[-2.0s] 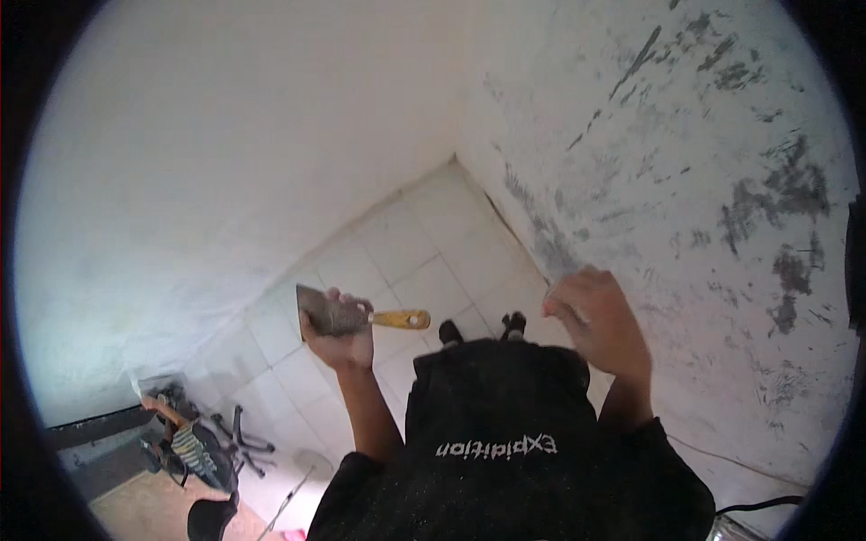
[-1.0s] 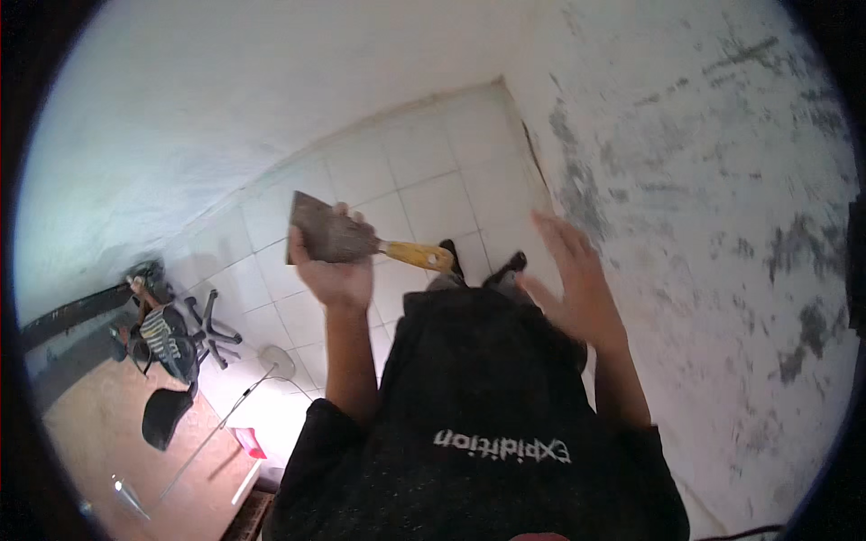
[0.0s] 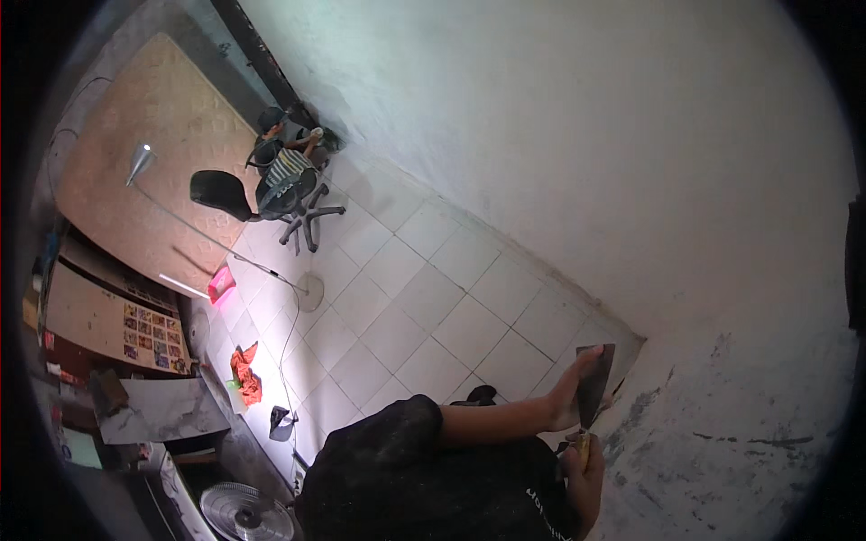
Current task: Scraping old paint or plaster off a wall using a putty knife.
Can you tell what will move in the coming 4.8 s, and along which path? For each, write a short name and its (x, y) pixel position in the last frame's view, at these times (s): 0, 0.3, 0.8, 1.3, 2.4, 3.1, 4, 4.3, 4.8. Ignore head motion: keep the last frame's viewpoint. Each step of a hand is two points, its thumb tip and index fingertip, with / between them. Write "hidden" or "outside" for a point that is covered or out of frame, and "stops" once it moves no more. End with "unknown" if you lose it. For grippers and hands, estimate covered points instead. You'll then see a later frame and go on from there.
putty knife with yellow wooden handle: (589, 410) (598, 416) (619, 384) (630, 296) (662, 328) (672, 345) (701, 326) (707, 314) (715, 299)
left hand: (595, 346)/(609, 372) (600, 350)/(600, 405) (627, 305)/(627, 356) (625, 202)/(628, 239) (464, 383)/(452, 385) (469, 403)/(468, 393) (647, 303)/(674, 266) (708, 326)/(741, 311) (706, 332)/(706, 326)
right hand: (568, 449)/(571, 441) (582, 462)/(576, 464) (612, 419)/(614, 423) (632, 324)/(636, 336) (664, 351)/(668, 364) (670, 373)/(665, 382) (695, 352)/(690, 350) (700, 340)/(697, 339) (717, 319)/(706, 324)

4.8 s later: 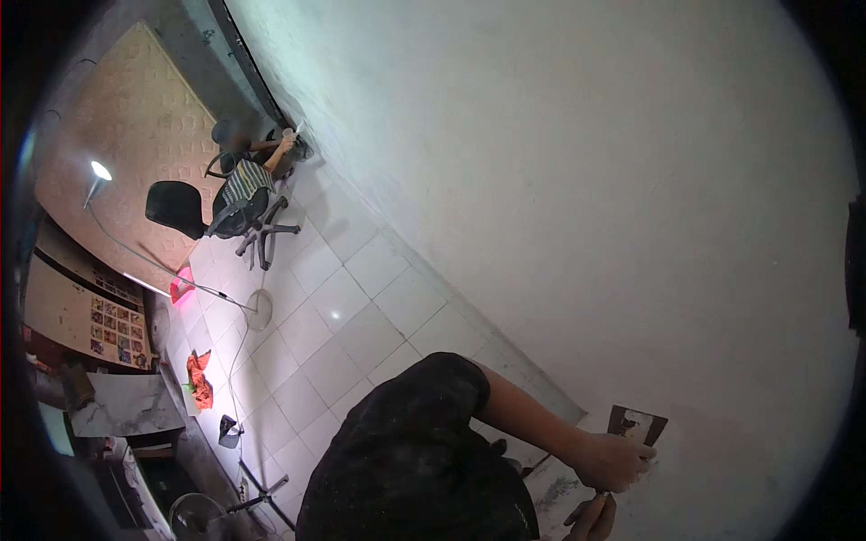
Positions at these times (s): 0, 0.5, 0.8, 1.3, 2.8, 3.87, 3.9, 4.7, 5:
putty knife with yellow wooden handle: (621, 460) (558, 439) (571, 447) (607, 512) (626, 489) (584, 509) (584, 508) (594, 508) (599, 509)
left hand: (601, 485)/(605, 477) (556, 465)/(558, 457) (573, 470)/(572, 463) (593, 527)/(593, 521) (611, 505)/(616, 502) (575, 522)/(576, 518) (577, 520)/(578, 516) (583, 522)/(586, 517) (588, 523)/(590, 519)
right hand: (602, 497)/(596, 489) (570, 488)/(571, 468) (572, 496)/(569, 484) outside/(591, 536) (613, 533)/(624, 508) (581, 540)/(600, 526) (580, 539)/(599, 525) outside/(588, 532) outside/(587, 532)

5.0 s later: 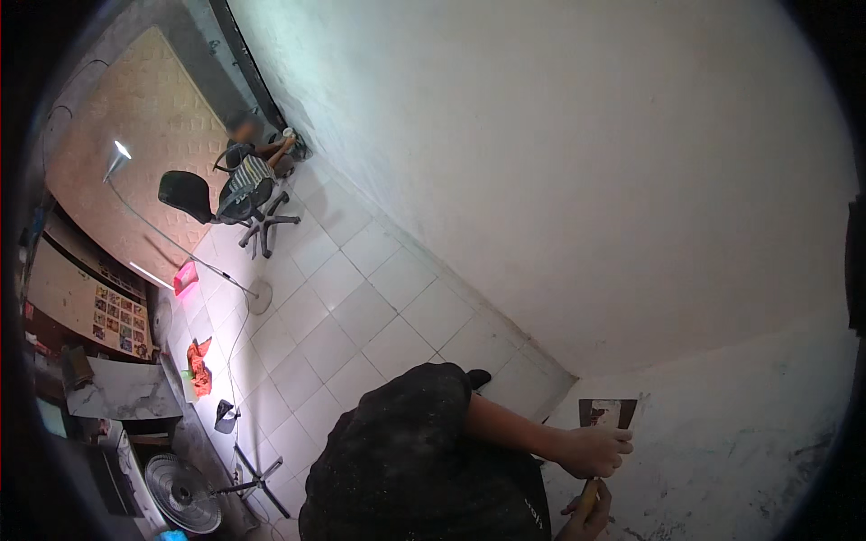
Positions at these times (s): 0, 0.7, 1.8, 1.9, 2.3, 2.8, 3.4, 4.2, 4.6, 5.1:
putty knife with yellow wooden handle: (601, 453) (601, 465) (604, 462) (604, 461) (610, 456) (615, 452) (606, 462) (619, 458) (608, 466) (609, 468)
left hand: (591, 475)/(593, 469) (585, 485)/(588, 480) (603, 494)/(597, 480) (604, 492)/(597, 479) (602, 487)/(604, 476) (597, 481)/(609, 469) (592, 491)/(600, 476) (600, 488)/(608, 472) (591, 492)/(606, 481) (581, 481)/(603, 480)
right hand: (594, 488)/(590, 479) (588, 499)/(591, 484) (564, 473)/(592, 478) (565, 469)/(592, 476) (572, 466)/(600, 469) (576, 464)/(604, 468) (579, 462)/(609, 467) (583, 469)/(608, 471) (574, 472)/(602, 478) (578, 468)/(607, 470)

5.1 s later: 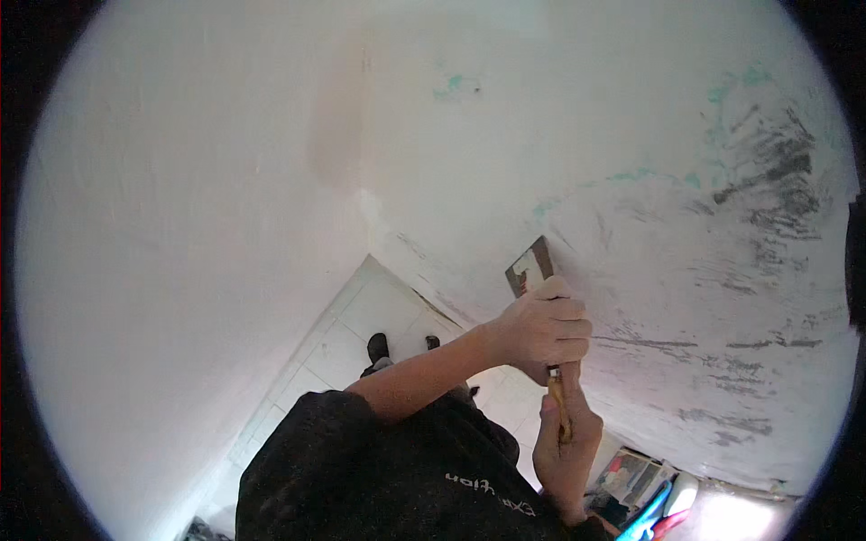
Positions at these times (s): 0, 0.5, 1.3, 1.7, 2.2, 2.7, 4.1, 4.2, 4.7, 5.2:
putty knife with yellow wooden handle: (547, 338) (546, 333) (561, 340) (560, 342) (562, 329) (570, 321) (510, 381) (502, 382) (443, 369) (410, 362)
left hand: (549, 365)/(561, 351) (565, 353)/(564, 346) (577, 365)/(575, 354) (576, 363)/(575, 349) (582, 346)/(573, 345) (578, 354)/(580, 338) (523, 378)/(516, 375) (517, 378)/(509, 374) (465, 369)/(452, 362) (432, 362)/(418, 357)
right hand: (541, 399)/(554, 358) (546, 397)/(559, 353) (558, 401)/(576, 361) (558, 394)/(574, 356) (562, 392)/(579, 354) (567, 383)/(579, 347) (560, 396)/(542, 380) (555, 395)/(537, 380) (505, 378)/(491, 353) (462, 371)/(453, 353)

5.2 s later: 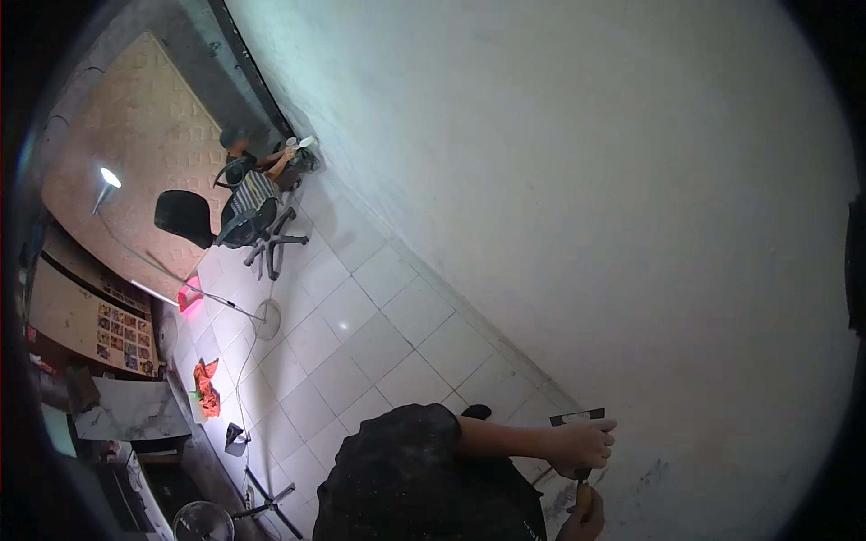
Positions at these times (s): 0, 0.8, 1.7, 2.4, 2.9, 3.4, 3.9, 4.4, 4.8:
putty knife with yellow wooden handle: (582, 461) (609, 519) (595, 514) (621, 501) outside outside outside outside outside
left hand: (579, 476)/(584, 466) (599, 532)/(607, 525) (580, 521)/(589, 508) (608, 514)/(617, 510) outside outside outside outside outside
right hand: (587, 497)/(586, 489) outside/(608, 538) outside/(628, 528) (591, 540)/(616, 522) outside outside outside outside outside

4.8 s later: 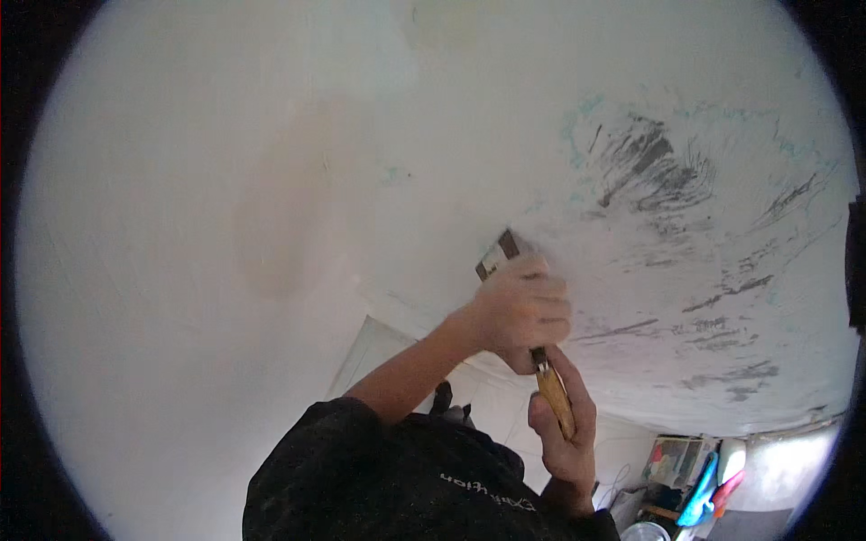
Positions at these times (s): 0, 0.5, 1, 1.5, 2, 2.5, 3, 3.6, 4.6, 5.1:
putty knife with yellow wooden handle: (526, 329) (520, 340) (518, 344) (522, 350) (519, 347) (517, 350) (514, 347) (520, 347) stops
left hand: (526, 360)/(537, 339) (518, 365)/(527, 344) (515, 365)/(522, 349) (512, 366)/(525, 349) (510, 358)/(525, 346) (521, 368)/(527, 350) (518, 366)/(525, 346) (515, 361)/(527, 345) (520, 366)/(530, 351) (514, 367)/(523, 350)

